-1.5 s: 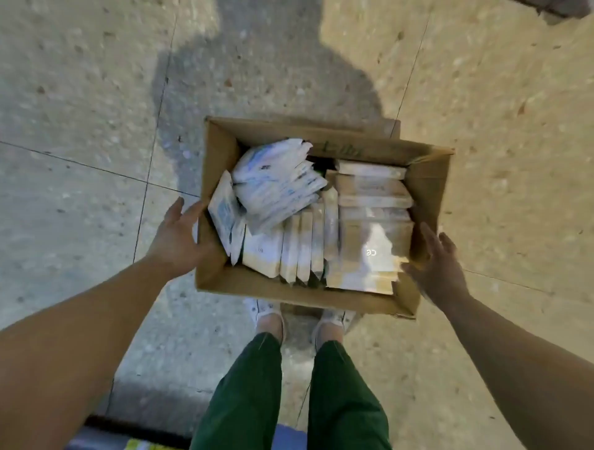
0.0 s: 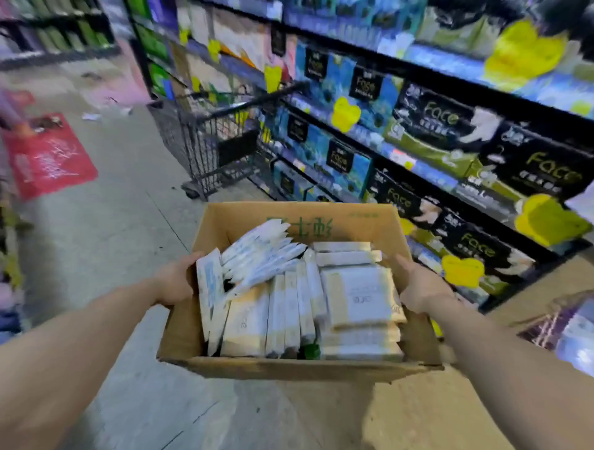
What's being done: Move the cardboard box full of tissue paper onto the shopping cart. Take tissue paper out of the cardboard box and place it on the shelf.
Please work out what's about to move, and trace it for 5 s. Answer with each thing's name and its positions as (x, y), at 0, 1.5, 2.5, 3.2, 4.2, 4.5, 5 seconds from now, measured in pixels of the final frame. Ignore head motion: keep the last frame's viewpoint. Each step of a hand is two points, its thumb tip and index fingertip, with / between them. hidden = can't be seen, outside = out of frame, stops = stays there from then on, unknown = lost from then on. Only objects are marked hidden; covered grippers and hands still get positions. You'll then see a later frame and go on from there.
open cardboard box: (300, 292) (86, 78) (213, 126) (212, 152) stops
white and blue tissue packs: (211, 288) (211, 288) (211, 288) (211, 288) (192, 91) (193, 92) (197, 80)
left hand: (191, 294)/(208, 257) outside (170, 69)/(180, 75) (180, 100)/(193, 98) (189, 92)/(186, 95) (191, 92)/(191, 94) (193, 80)/(199, 78)
right hand: (403, 292)/(397, 252) (128, 33)/(126, 20) (217, 95)/(233, 89) (216, 127)/(230, 127) (200, 111)/(207, 111) (204, 100)/(213, 100) (202, 103)/(205, 104)

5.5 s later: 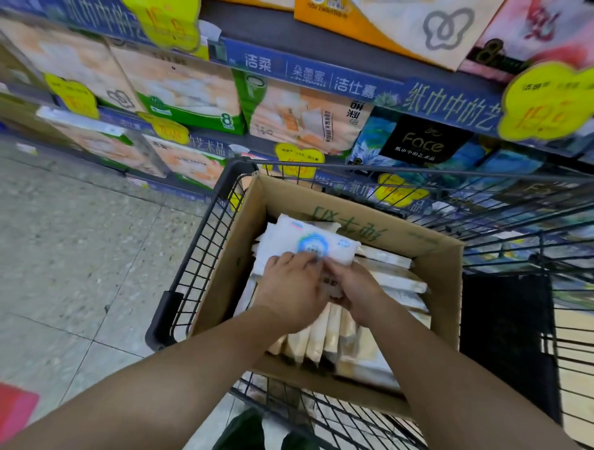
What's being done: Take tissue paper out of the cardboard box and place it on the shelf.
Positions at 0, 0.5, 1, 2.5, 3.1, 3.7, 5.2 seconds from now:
white and blue tissue packs: (306, 249) (286, 227) hidden hidden hidden outside outside
left hand: (324, 282)/(321, 260) (246, 226)/(252, 232) unknown
right hand: (322, 256)/(319, 257) (315, 220)/(310, 212) unknown

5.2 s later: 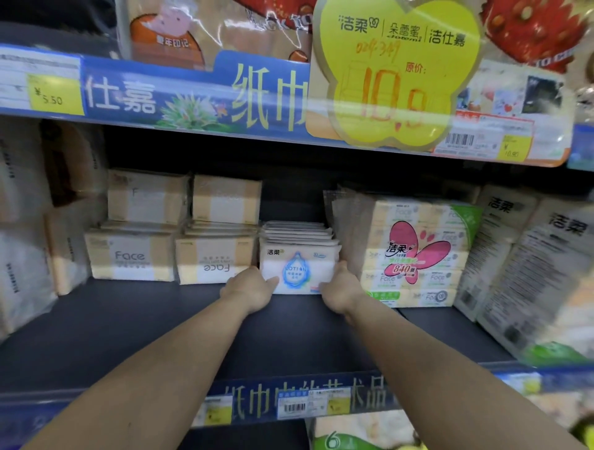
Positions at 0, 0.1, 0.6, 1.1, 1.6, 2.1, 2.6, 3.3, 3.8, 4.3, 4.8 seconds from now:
left hand: (275, 276)/(260, 281) (272, 277)/(252, 277) (532, 408)/(478, 352) outside outside outside outside outside outside outside outside
right hand: (324, 286)/(341, 266) (319, 291)/(331, 273) (591, 436)/(574, 372) outside outside outside outside outside outside outside outside

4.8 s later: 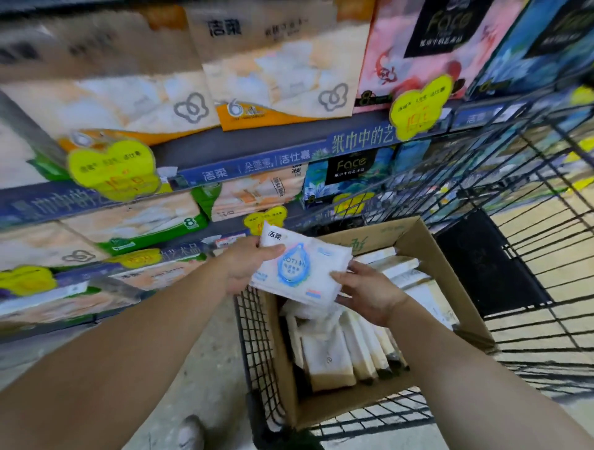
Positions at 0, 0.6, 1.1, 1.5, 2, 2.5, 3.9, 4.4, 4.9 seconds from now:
white and blue tissue packs: (301, 266) outside hidden hidden outside outside hidden hidden hidden
left hand: (284, 250)/(287, 249) outside unknown
right hand: (329, 276)/(326, 266) outside unknown

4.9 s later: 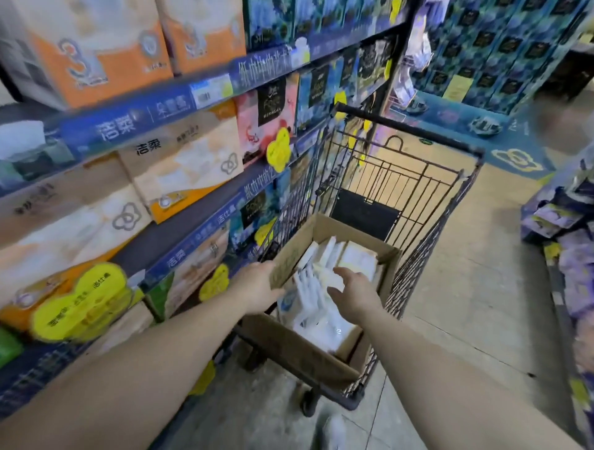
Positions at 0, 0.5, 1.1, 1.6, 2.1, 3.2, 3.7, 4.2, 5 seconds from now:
white and blue tissue packs: (292, 302) (292, 302) (293, 293) (305, 286) (328, 291) (254, 301) hidden hidden hidden
left hand: (286, 289)/(276, 259) (303, 284)/(288, 270) (317, 300)/(295, 298) (314, 294)/(307, 296) (320, 289)/(308, 286) (233, 303)/(225, 298) unknown
right hand: (329, 284)/(335, 265) (327, 278)/(326, 267) (320, 298)/(313, 295) (308, 311)/(310, 302) (343, 294)/(338, 289) (304, 266)/(292, 277) unknown

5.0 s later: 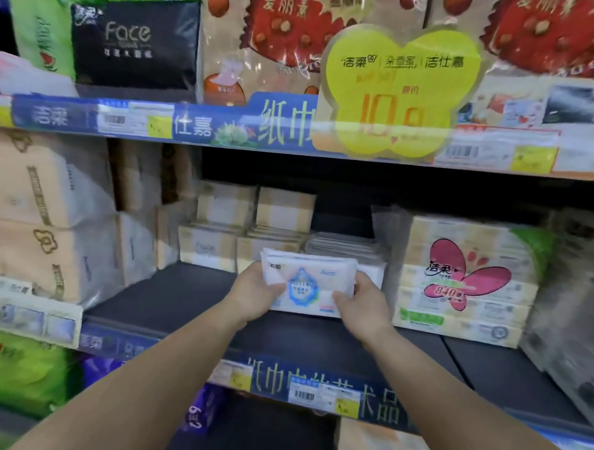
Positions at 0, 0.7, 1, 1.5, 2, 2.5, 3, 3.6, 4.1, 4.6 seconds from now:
white and blue tissue packs: (308, 285) (334, 292) (332, 290) (327, 289) (340, 312) hidden hidden hidden hidden hidden
left hand: (284, 283)/(284, 276) (324, 320)/(305, 265) (323, 315)/(302, 273) (316, 317)/(291, 279) (475, 427)/(427, 360) unknown
right hand: (340, 292)/(339, 280) (359, 310)/(374, 290) (348, 318)/(377, 276) (351, 320)/(369, 306) outside/(559, 398) unknown

